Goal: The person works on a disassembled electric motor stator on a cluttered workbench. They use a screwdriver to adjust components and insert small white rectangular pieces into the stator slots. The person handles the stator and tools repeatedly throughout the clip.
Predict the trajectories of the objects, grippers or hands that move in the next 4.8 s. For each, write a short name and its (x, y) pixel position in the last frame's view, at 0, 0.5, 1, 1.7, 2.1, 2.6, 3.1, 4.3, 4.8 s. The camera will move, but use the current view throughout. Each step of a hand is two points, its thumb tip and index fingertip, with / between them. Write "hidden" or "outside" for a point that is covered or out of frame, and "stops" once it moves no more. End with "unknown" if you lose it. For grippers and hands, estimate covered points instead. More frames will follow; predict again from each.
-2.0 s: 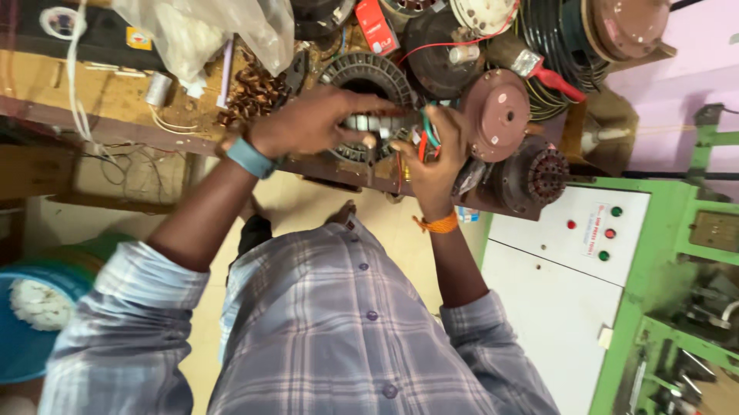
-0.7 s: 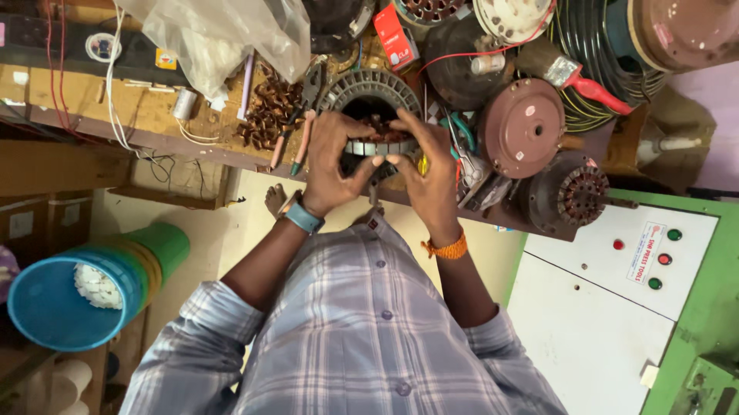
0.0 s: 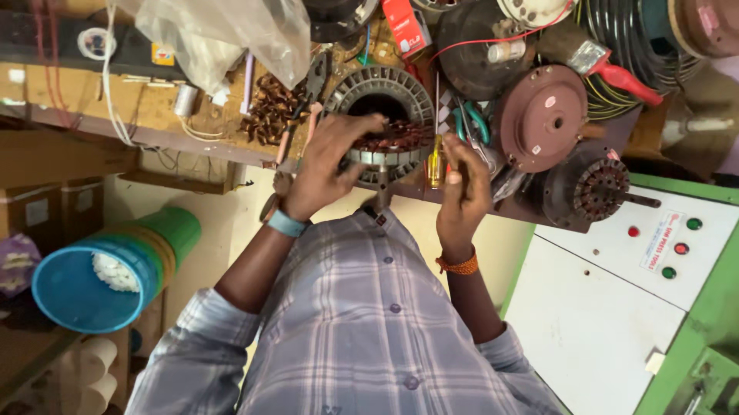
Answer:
copper-wound stator with shaft: (386, 150) (395, 139) (388, 137) (379, 143) (371, 144) (386, 145) (386, 135) stops
left hand: (368, 162)/(379, 121) (381, 152)/(406, 99) (372, 148)/(397, 123) (375, 150)/(392, 125) (363, 160)/(377, 127) (374, 168)/(379, 125) (223, 178)/(229, 162) (227, 110)/(231, 93) (230, 105)/(229, 91)
right hand: (453, 169)/(458, 144) (406, 161)/(405, 144) (410, 165)/(401, 145) (392, 147)/(388, 150) (454, 213)/(448, 193) (482, 217)/(478, 199) (468, 225)/(460, 209) (425, 241)/(413, 227) (443, 238)/(431, 224)

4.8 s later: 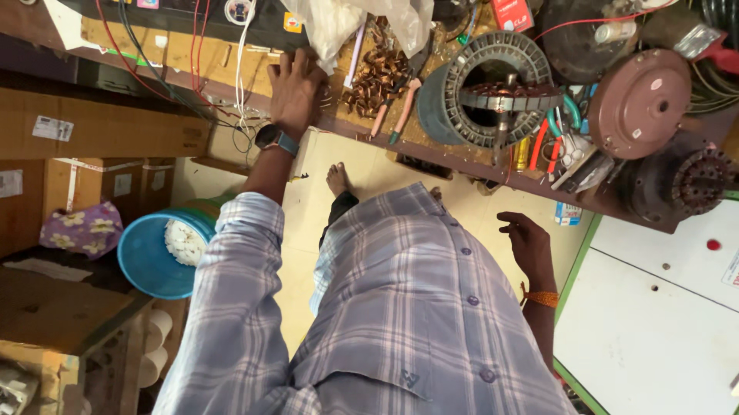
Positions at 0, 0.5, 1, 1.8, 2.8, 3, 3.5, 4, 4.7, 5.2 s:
steel scissors: (574, 144) (574, 144) (574, 144) (574, 144) (525, 190) (522, 189) (563, 178) (534, 146) (582, 129) (582, 129)
small white insulation piece: hidden hidden (273, 57) (418, 133) (535, 146) (534, 146) (526, 120) (494, 139) (476, 164) (487, 182)
left hand: (324, 87)/(325, 73) (307, 90)/(310, 81) (278, 60)/(269, 40) (407, 125)/(416, 117) (538, 137)/(534, 140) (537, 136)/(531, 140) (526, 117)/(523, 112) (486, 144)/(487, 126) (467, 165)/(466, 162) (480, 181)/(479, 179)
right hand: (515, 231)/(503, 215) (513, 232)/(505, 217) (548, 195)/(547, 190) (572, 217)/(571, 209) (492, 251)/(482, 208) (492, 250)/(481, 209) (509, 225)/(502, 203) (523, 177)/(545, 157) (482, 174)/(487, 154) (499, 185)/(510, 181)

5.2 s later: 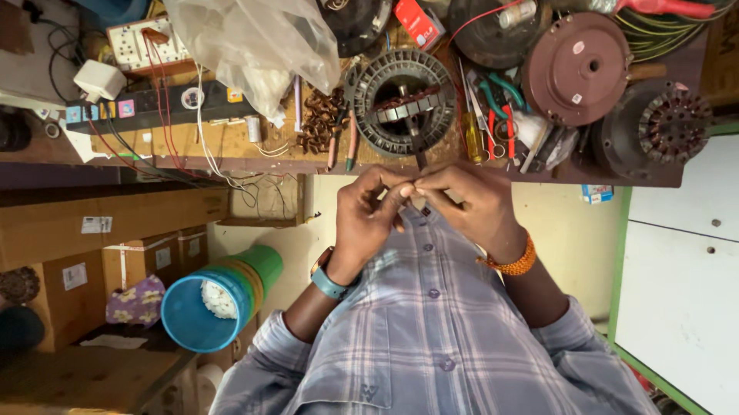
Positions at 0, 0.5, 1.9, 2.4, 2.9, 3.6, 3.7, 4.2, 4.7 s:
copper-wound stator with shaft: (408, 107) (408, 107) (408, 107) (408, 107) (408, 107) (413, 103) (410, 99) (392, 96) (400, 93)
small white insulation piece: (412, 188) (411, 171) (400, 198) (406, 189) (407, 218) (507, 139) (499, 132) (415, 126) (418, 111)
left hand: (410, 189)/(411, 187) (408, 184)/(406, 165) (395, 195)/(393, 198) (400, 194)/(395, 185) (398, 232)/(397, 215) (406, 120)/(424, 72) (401, 118)/(410, 63) (388, 118)/(356, 49) (409, 104)/(414, 60)
right hand: (421, 189)/(426, 182) (417, 168)/(415, 167) (410, 201)/(409, 189) (409, 197)/(413, 182) (414, 214)/(415, 218) (509, 144)/(508, 141) (503, 133)/(505, 130) (419, 124)/(423, 124) (423, 114)/(428, 108)

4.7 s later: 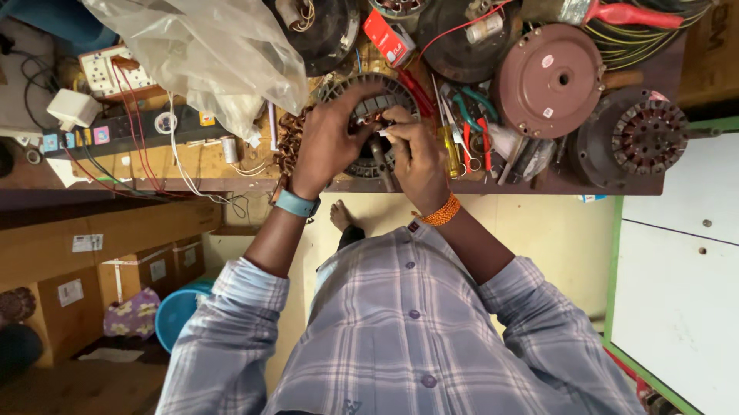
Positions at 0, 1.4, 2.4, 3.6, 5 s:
copper-wound stator with shaft: (369, 113) (369, 124) (369, 124) (369, 124) (389, 135)
small white insulation piece: (385, 133) hidden (418, 142) (418, 142) hidden
left hand: (377, 125)/(378, 83) (344, 158)/(314, 120) (276, 165)/(282, 173) (332, 306)/(334, 298) (394, 154)/(387, 122)
right hand: (392, 134)/(395, 128) (459, 168)/(462, 146) (516, 191)/(511, 187) (365, 71)/(357, 59) (459, 136)/(491, 103)

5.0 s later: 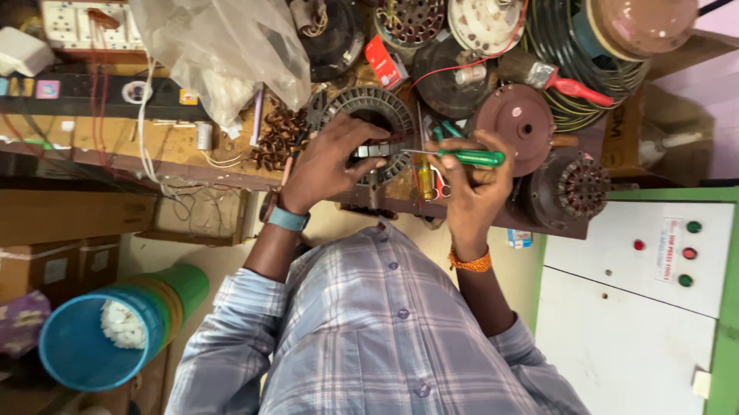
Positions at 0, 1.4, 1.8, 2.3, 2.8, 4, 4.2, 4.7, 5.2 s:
copper-wound stator with shaft: (374, 150) (377, 146) (373, 146) (371, 125) (368, 125) (360, 133) (362, 138) (360, 152) (355, 158)
green-handled screwdriver: (462, 156) (464, 167) (446, 167) (432, 110) (425, 138) (430, 138) (419, 147) (464, 155) hidden
left hand: (383, 164)/(383, 133) (382, 165)/(386, 131) (382, 163)/(388, 130) (380, 140)/(387, 109) (381, 141)/(384, 108) (373, 150)/(369, 121) (373, 152)/(371, 124) (368, 165)/(375, 133) (359, 167)/(372, 138)
right hand: (447, 156)/(477, 132) (445, 164)/(460, 161) (429, 163)/(447, 158) (414, 115)/(424, 91) (408, 136)/(418, 126) (418, 136)/(452, 114) (410, 148)/(435, 131) (441, 160)/(448, 153) (410, 139)/(410, 131)

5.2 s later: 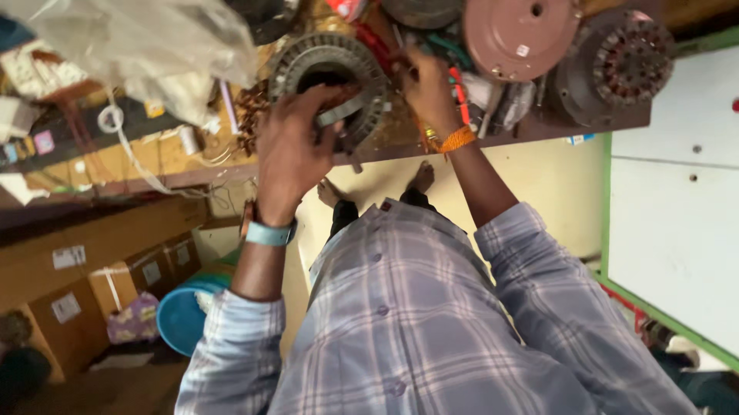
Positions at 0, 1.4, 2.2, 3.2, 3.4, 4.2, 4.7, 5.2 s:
copper-wound stator with shaft: (335, 112) (330, 76) (336, 69) (343, 69) (348, 67) (330, 74) (335, 70) (336, 67)
small white insulation piece: hidden (353, 79) (358, 66) (375, 62) (374, 65) (341, 79) stops
left hand: (333, 126)/(335, 90) (337, 92)/(325, 40) (338, 86)/(331, 57) (360, 82)/(347, 40) (355, 78)/(348, 71) (336, 94)/(332, 66) (337, 92)/(337, 62) (337, 91)/(332, 71)
right hand: (397, 65)/(394, 55) (368, 78)/(364, 76) (378, 67)/(370, 62) (392, 58)/(383, 58) (391, 63)/(385, 60) (359, 85)/(349, 75) stops

